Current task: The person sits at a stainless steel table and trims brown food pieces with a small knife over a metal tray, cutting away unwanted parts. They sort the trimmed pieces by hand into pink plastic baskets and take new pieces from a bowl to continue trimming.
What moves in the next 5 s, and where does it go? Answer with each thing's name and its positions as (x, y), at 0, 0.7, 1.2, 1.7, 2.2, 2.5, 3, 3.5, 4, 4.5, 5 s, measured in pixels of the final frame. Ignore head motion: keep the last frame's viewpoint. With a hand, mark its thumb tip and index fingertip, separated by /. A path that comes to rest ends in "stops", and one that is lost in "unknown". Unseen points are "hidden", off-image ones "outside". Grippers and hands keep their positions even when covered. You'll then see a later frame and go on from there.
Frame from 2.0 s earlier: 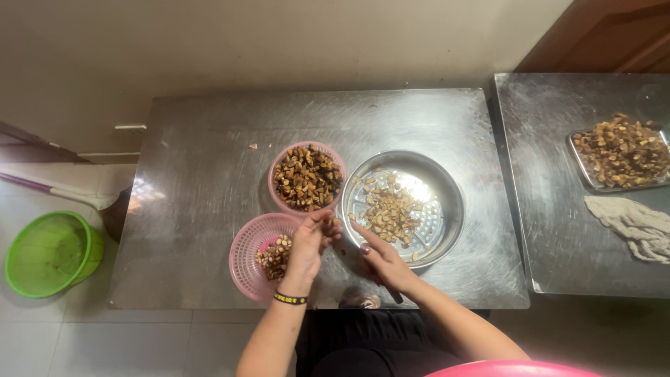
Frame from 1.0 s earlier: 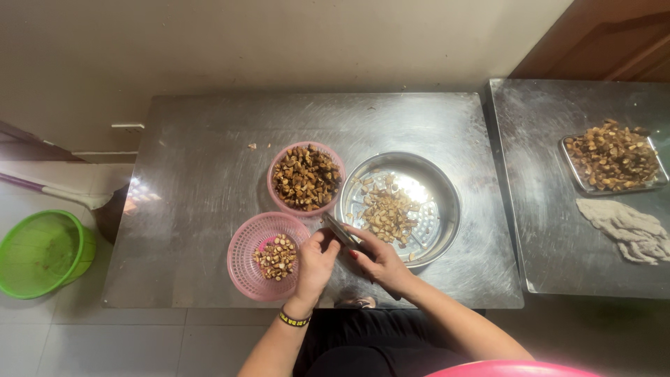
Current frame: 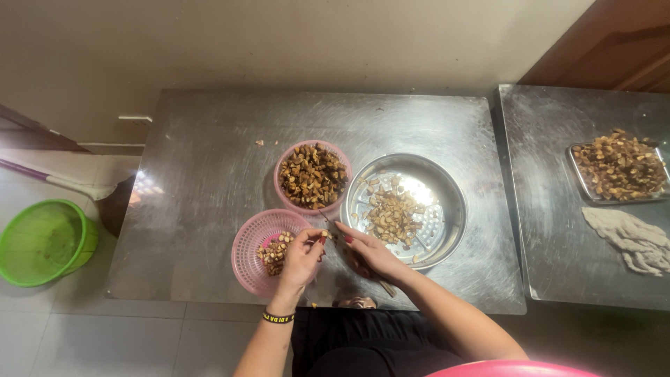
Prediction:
small knife: (358, 256) (388, 254) (407, 254) (395, 246) (413, 256) (395, 246) (403, 240) (396, 244) (403, 250) (400, 250) (399, 243)
brown food piece: (325, 235) (365, 225) (379, 219) (373, 222) (380, 214) (370, 219) (382, 214) (374, 216) stops
left hand: (323, 242)/(324, 233) (369, 229)/(373, 218) (374, 219)/(380, 212) (378, 223)/(386, 214) (372, 218)/(380, 211) (376, 220)/(382, 213) (380, 215)/(388, 209) (376, 216)/(384, 212) (382, 220)/(389, 214) (378, 215)/(384, 211) (382, 218)/(391, 213)
right hand: (351, 241)/(336, 221) (380, 247)/(381, 220) (398, 244)/(396, 214) (388, 249)/(390, 220) (407, 234)/(402, 211) (387, 246)/(391, 215) (404, 227)/(391, 214) (391, 242)/(392, 212) (399, 235)/(389, 218) (396, 243)/(396, 213) (393, 242)/(394, 214)

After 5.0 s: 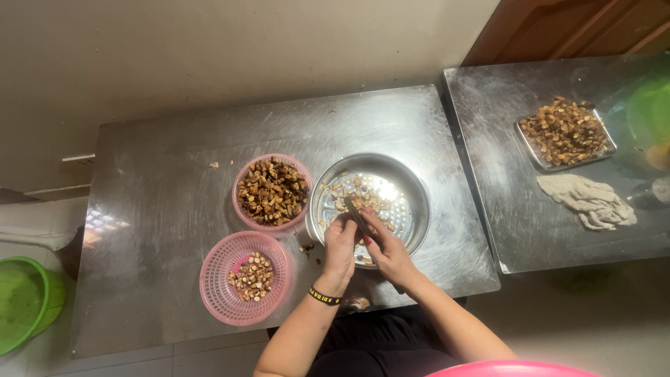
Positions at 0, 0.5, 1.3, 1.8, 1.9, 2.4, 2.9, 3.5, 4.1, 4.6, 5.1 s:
small knife: (374, 241) (380, 246) (373, 241) (380, 245) (381, 243) (388, 239) (387, 244) (380, 237) (395, 241) (392, 234) (389, 234)
left hand: (354, 218)/(362, 211) (355, 218)/(362, 211) (353, 212)/(362, 207) (363, 214)/(371, 206) (366, 213)/(373, 205) (364, 216)/(370, 210) (359, 210)/(365, 203) (365, 214)/(372, 208) (362, 218)/(366, 208) (294, 191)/(287, 183) (288, 187)/(289, 176)
right hand: (368, 240)/(364, 213) (375, 232)/(362, 214) (371, 241)/(367, 209) (374, 231)/(368, 209) (377, 229)/(371, 209) (386, 225)/(368, 212) (380, 227)/(371, 206) (374, 230)/(370, 207) (389, 223)/(379, 204) (389, 226)/(381, 202) (386, 219)/(372, 237)

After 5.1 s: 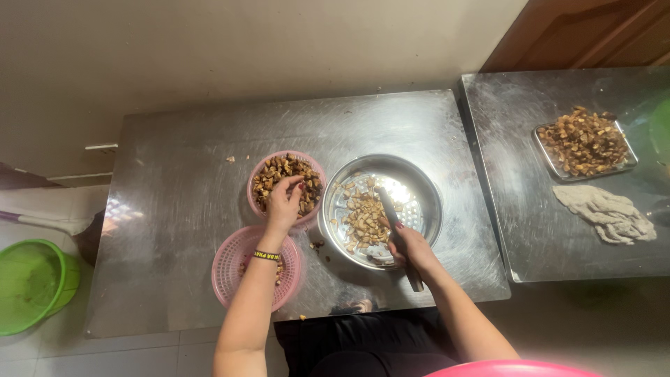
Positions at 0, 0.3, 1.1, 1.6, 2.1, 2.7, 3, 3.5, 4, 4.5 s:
small knife: (399, 237) (375, 248) (344, 250) (341, 259) (336, 261) (336, 262) (334, 261) (339, 251) (353, 246) (377, 240)
brown food piece: (297, 184) (318, 210) (313, 237) (306, 247) (300, 248) (305, 246) (307, 248) (308, 238) (325, 221) (353, 216)
left hand: (300, 184)/(302, 174) (320, 212)/(325, 198) (324, 240)/(327, 230) (314, 249)/(315, 235) (310, 248)/(315, 236) (305, 251)/(305, 246) (308, 252)/(308, 247) (309, 243)/(310, 233) (321, 220)/(328, 211) (359, 217)/(366, 208)
right hand: (396, 222)/(381, 239) (363, 233)/(355, 208) (337, 254)/(330, 229) (334, 261)/(324, 234) (327, 263)/(319, 238) (327, 256)/(314, 238) (325, 250)/(314, 243) (329, 238)/(314, 228) (349, 233)/(339, 217) (369, 240)/(369, 214)

